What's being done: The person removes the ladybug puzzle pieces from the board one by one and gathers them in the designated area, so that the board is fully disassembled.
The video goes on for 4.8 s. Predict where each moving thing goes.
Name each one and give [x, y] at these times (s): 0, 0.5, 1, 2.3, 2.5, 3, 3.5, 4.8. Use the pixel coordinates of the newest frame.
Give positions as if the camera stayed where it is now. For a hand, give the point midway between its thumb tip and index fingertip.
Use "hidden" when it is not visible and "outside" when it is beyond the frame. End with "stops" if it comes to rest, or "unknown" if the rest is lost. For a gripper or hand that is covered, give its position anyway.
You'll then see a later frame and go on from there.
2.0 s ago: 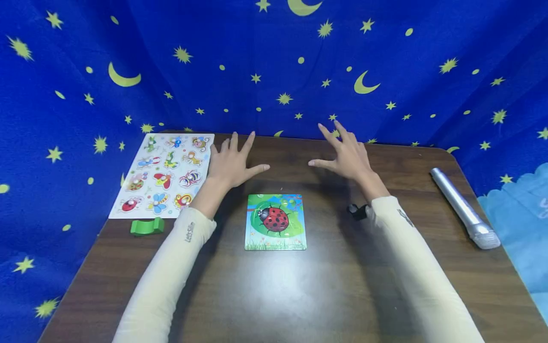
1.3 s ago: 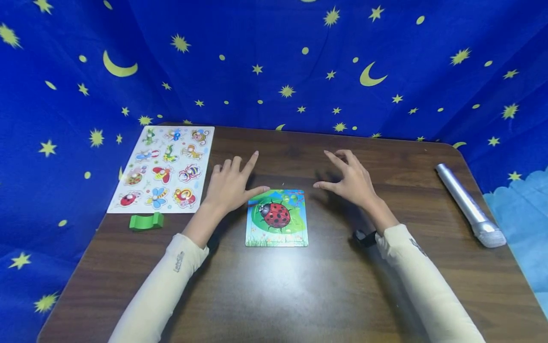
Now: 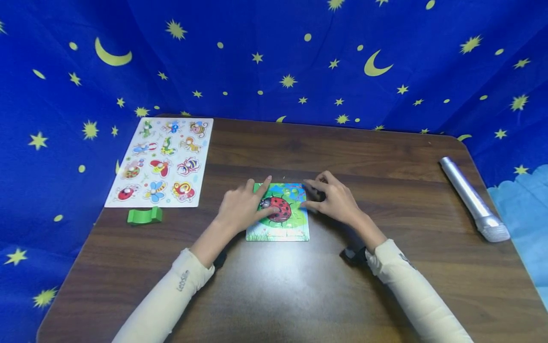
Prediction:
blue and green corner puzzle piece: [295, 191] [295, 191] [295, 191] [294, 193] [295, 192] [343, 190] [390, 188] [390, 191]
left hand: [273, 194] [279, 200] [282, 202] [283, 201] [283, 201] [283, 201] [282, 202] [266, 201]
right hand: [302, 194] [298, 197] [296, 198] [296, 198] [297, 198] [345, 192] [392, 193] [326, 196]

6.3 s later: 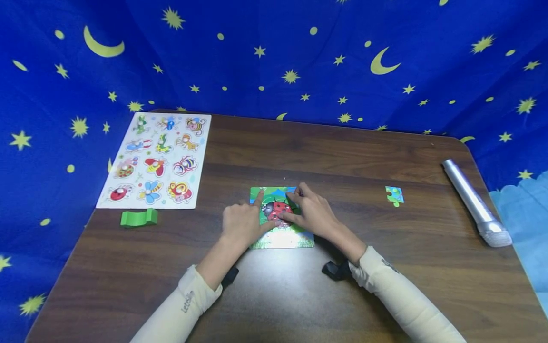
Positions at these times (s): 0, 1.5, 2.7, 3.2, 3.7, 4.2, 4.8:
blue, green and red edge puzzle piece: [279, 195] [279, 195] [279, 196] [308, 192] [348, 187] [366, 187] [363, 189]
right hand: [281, 204] [280, 204] [279, 198] [307, 193] [347, 189] [364, 189] [362, 189]

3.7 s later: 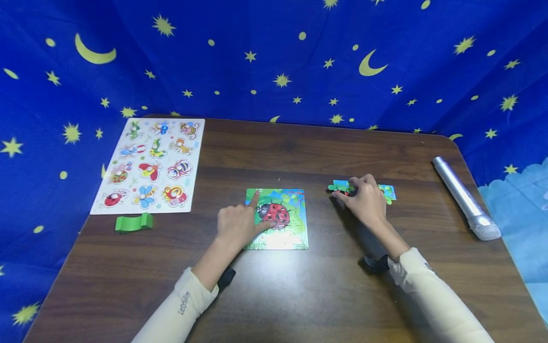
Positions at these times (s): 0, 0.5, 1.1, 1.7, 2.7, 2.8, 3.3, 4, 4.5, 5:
blue, green and red edge puzzle piece: [341, 186] [358, 186] [355, 188] stops
green corner puzzle piece: [261, 196] [261, 196] [261, 196] [261, 196] [261, 196] [261, 196] [261, 196] [258, 198] [287, 192] [317, 187]
left hand: [264, 208] [264, 208] [264, 209] [260, 206] [249, 209] stops
right hand: [340, 188] [357, 188] [355, 188] [337, 188] [260, 204] [260, 204] [259, 204] [260, 204] [288, 194] [321, 188]

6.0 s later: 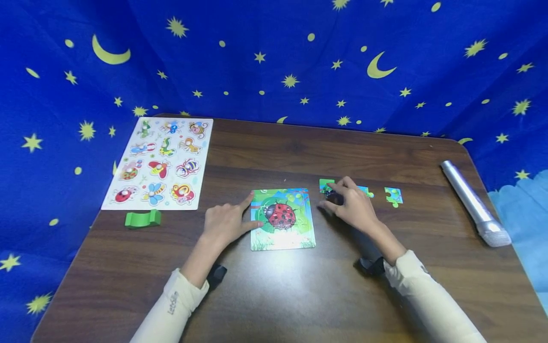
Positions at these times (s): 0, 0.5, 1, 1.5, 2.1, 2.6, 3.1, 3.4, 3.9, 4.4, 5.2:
red and lime green edge puzzle piece: [301, 217] [301, 217] [301, 217] [301, 217] [301, 217] [300, 216] [303, 214] [327, 212] [382, 215] [395, 216] [394, 217]
left hand: [256, 209] [277, 222] [280, 225] [281, 227] [281, 226] [281, 226] [280, 226] [281, 226] [281, 227] [280, 227] [274, 221]
right hand: [323, 194] [301, 215] [299, 218] [297, 219] [296, 217] [296, 217] [301, 213] [325, 213] [380, 215] [391, 216] [340, 213]

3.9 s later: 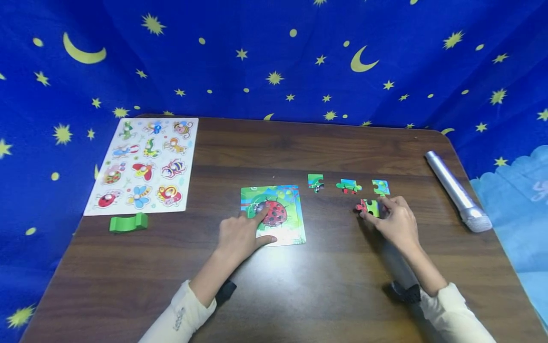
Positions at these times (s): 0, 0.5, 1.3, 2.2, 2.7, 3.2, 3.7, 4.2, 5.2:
red and lime green edge puzzle piece: [369, 207] [382, 208] stops
red black-spotted puzzle piece: [272, 214] [272, 214] [272, 214] [272, 214] [272, 214] [272, 211] [273, 213] [294, 213] [348, 208]
left hand: [271, 224] [270, 224] [264, 218] [260, 222] stops
right hand: [368, 208] [379, 208] [328, 207] [270, 214] [270, 214] [270, 215] [271, 216] [291, 214] [346, 208]

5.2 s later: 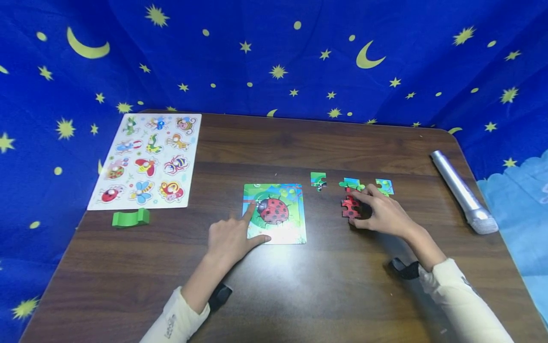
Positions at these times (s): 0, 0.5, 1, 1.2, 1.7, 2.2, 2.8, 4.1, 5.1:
green edge puzzle piece with ladybug face: [258, 213] [258, 213] [258, 213] [258, 213] [258, 213] [258, 213] [257, 214] [295, 201] [319, 202]
right hand: [349, 207] [346, 204] [299, 210] [274, 214] [258, 216] [258, 222] [256, 221] [293, 204] [319, 203]

